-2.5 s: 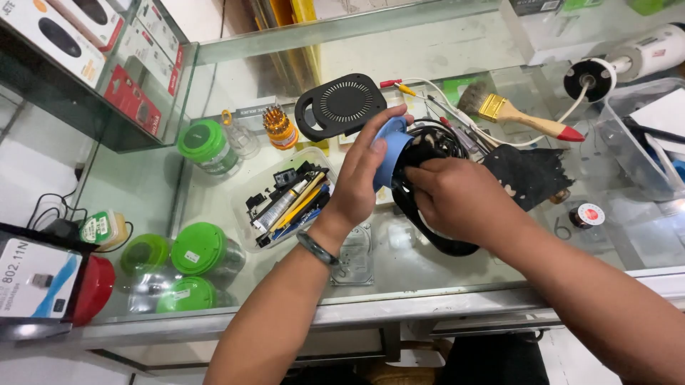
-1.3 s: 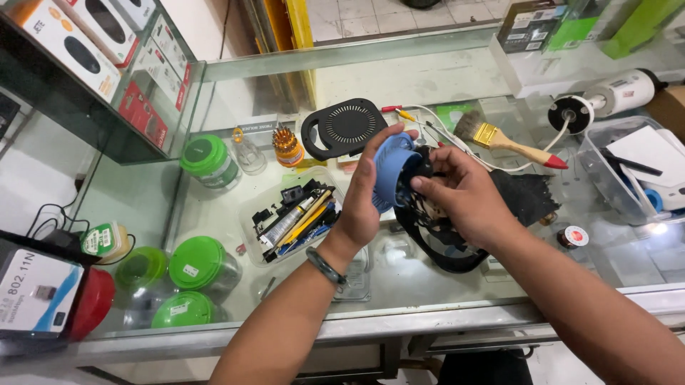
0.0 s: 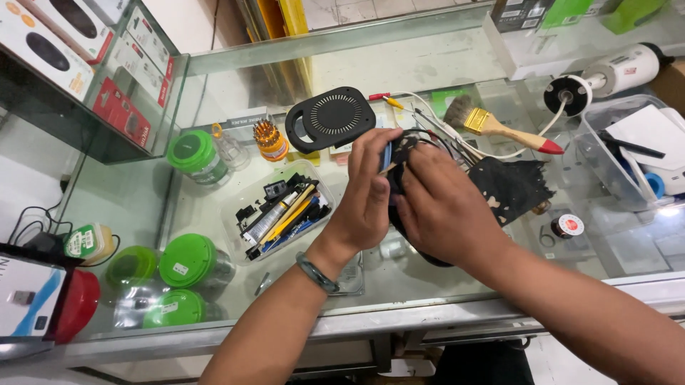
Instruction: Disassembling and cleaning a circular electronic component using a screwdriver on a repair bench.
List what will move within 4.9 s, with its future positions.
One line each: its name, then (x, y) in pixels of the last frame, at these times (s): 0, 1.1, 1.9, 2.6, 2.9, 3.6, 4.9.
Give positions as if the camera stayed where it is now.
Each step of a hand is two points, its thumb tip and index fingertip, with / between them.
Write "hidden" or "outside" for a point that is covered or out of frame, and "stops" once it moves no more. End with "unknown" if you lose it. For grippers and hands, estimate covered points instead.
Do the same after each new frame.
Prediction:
blue round slotted plastic housing: (386, 158) (327, 148) (358, 165) (357, 167) (355, 168) (385, 177) (372, 171)
black and tan camouflage cloth: (405, 166) (395, 182) (414, 212) (421, 217) (433, 195) (430, 214) (459, 172)
left hand: (379, 178)/(399, 128) (267, 138)/(309, 105) (298, 154)/(355, 112) (293, 171)/(343, 118) (293, 173)/(343, 117) (337, 184)/(382, 135) (310, 153)/(364, 115)
right hand: (394, 190)/(399, 168) (409, 175)/(395, 172) (389, 213)/(386, 213) (397, 210)/(392, 211) (443, 195)/(422, 176) (398, 207)/(406, 217) (464, 156)/(482, 130)

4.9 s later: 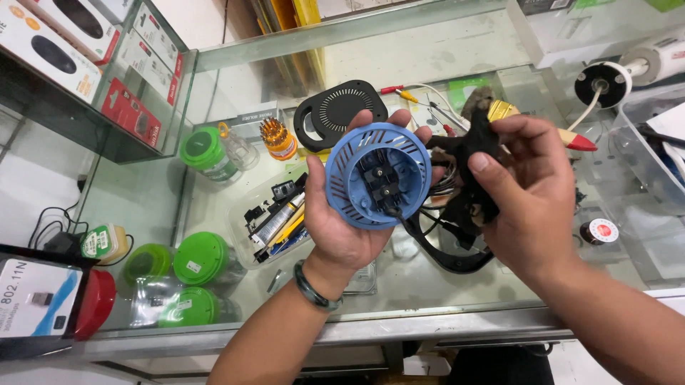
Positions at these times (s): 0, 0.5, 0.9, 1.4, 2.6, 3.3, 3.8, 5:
blue round slotted plastic housing: (378, 176) (387, 177) (397, 181) (399, 183) (379, 172) stops
black and tan camouflage cloth: (473, 176) (415, 193) (423, 191) (419, 195) (416, 164) (441, 191) (411, 177) (455, 183)
left hand: (311, 158)/(369, 117) (346, 164)/(402, 129) (362, 167)/(409, 138) (356, 165)/(408, 134) (341, 157)/(376, 117) (324, 151)/(369, 111) (338, 164)/(375, 117) (331, 154)/(362, 117)
right hand: (479, 159)/(500, 129) (411, 217)/(415, 197) (417, 225)/(396, 209) (433, 204)/(418, 193) (416, 190)/(404, 155) (455, 161)/(448, 157) (428, 186)/(409, 173) (480, 136)/(469, 122)

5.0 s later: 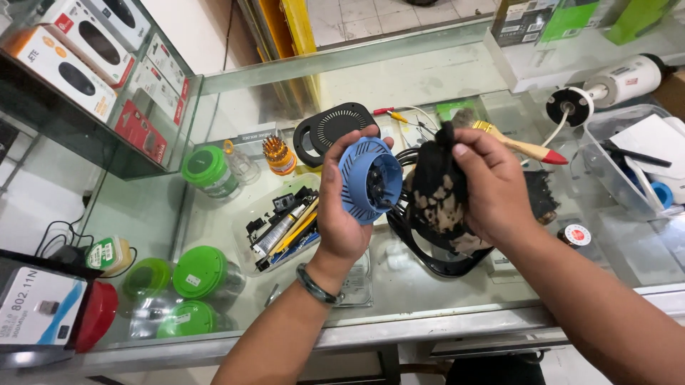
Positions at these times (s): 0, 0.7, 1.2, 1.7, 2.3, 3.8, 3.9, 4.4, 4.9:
blue round slotted plastic housing: (370, 181) (398, 201) (374, 189) (397, 216) (393, 195) (418, 217) (416, 214) (411, 205) (389, 178)
black and tan camouflage cloth: (441, 192) (431, 211) (461, 173) (431, 208) (483, 161) (476, 155) (478, 158) (469, 172) (463, 179)
left hand: (328, 166)/(354, 133) (386, 180)/(410, 154) (340, 152)/(375, 146) (372, 161)/(421, 168) (358, 154)/(415, 154) (392, 176)/(452, 174) (384, 177)/(447, 166) (369, 180)/(433, 150) (348, 175)/(389, 129)
right hand: (461, 149)/(450, 138) (415, 183)/(416, 178) (480, 135)/(466, 136) (416, 188)/(414, 181) (506, 111)/(493, 114) (504, 114)/(497, 120) (506, 114)/(499, 119) (485, 127)/(485, 116) (474, 137)/(467, 115)

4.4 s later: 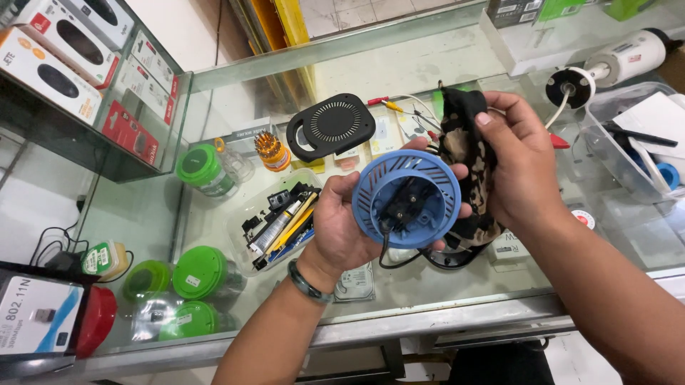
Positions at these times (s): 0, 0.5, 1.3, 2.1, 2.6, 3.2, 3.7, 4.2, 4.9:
blue round slotted plastic housing: (407, 199) (383, 172) (384, 176) (384, 182) (387, 183) (400, 188) (387, 184) (376, 179) (387, 186)
black and tan camouflage cloth: (467, 163) (455, 176) (445, 183) (439, 188) (441, 170) (428, 162) (455, 168) (439, 186) (445, 188)
left hand: (363, 175)/(428, 141) (341, 170)/(382, 121) (344, 176)/(377, 119) (338, 187)/(382, 126) (342, 179)/(379, 122) (364, 183)/(391, 130) (351, 169)/(391, 130) (335, 167)/(375, 128) (353, 161)/(395, 136)
right hand: (482, 115)/(481, 104) (471, 126)/(463, 103) (465, 130)/(455, 112) (461, 138)/(447, 122) (484, 130)/(486, 112) (429, 168)/(441, 138) (486, 121)/(482, 113) (489, 136)/(467, 126) (444, 154)/(447, 131)

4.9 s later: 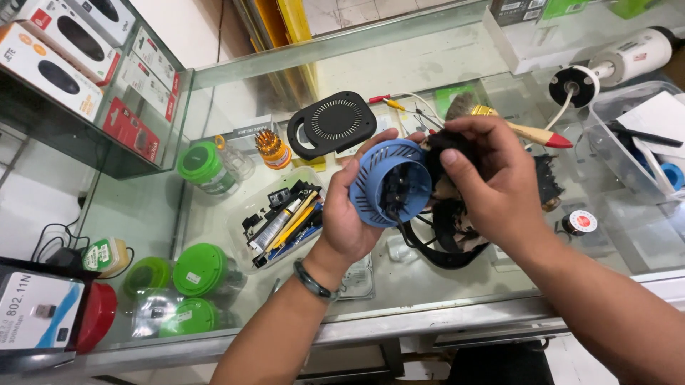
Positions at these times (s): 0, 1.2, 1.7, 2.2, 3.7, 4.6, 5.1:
blue round slotted plastic housing: (390, 183) (312, 149) (323, 153) (326, 155) (338, 159) (346, 163) (353, 164)
black and tan camouflage cloth: (452, 182) (486, 201) (518, 176) stops
long screwdriver with amber handle: hidden hidden hidden (495, 155) (485, 194) (485, 198) (484, 217)
left hand: (356, 157)/(398, 133) (262, 139)/(282, 102) (277, 142)/(308, 98) (280, 143)/(315, 102) (299, 143)/(334, 111) (309, 145)/(347, 113) (325, 144)/(359, 117)
right hand: (448, 151)/(450, 128) (466, 144)/(463, 129) (492, 169)/(482, 139) (501, 168)/(511, 163) (594, 217)/(567, 211) (559, 202)/(508, 228) (545, 238)/(533, 251)

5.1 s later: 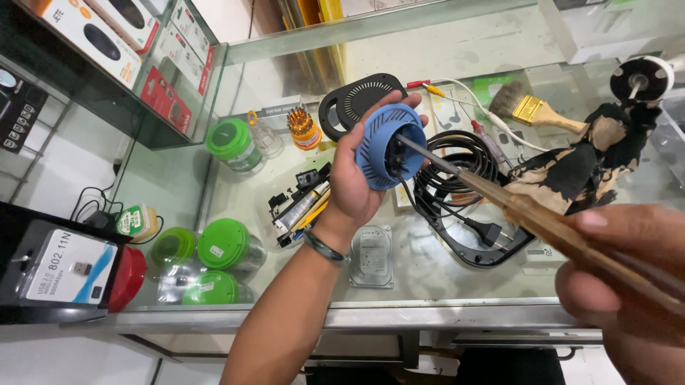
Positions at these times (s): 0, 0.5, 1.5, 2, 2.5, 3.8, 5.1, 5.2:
blue round slotted plastic housing: (392, 147) (400, 154) (401, 157) (409, 159) (429, 163) (421, 145) (405, 140) (405, 140)
long screwdriver with amber handle: (530, 214) (546, 180) (574, 170) (597, 171) (613, 171) (577, 122) (593, 115) (589, 127)
left hand: (365, 124)/(402, 97) (374, 125)/(412, 103) (378, 127)/(416, 109) (371, 121)/(424, 108) (409, 139)/(416, 109) (413, 140)/(411, 108) (388, 125)/(385, 108) (388, 125)/(386, 110)
right hand: (599, 241)/(584, 255) (635, 196)/(621, 170) (679, 190)/(604, 171) unknown

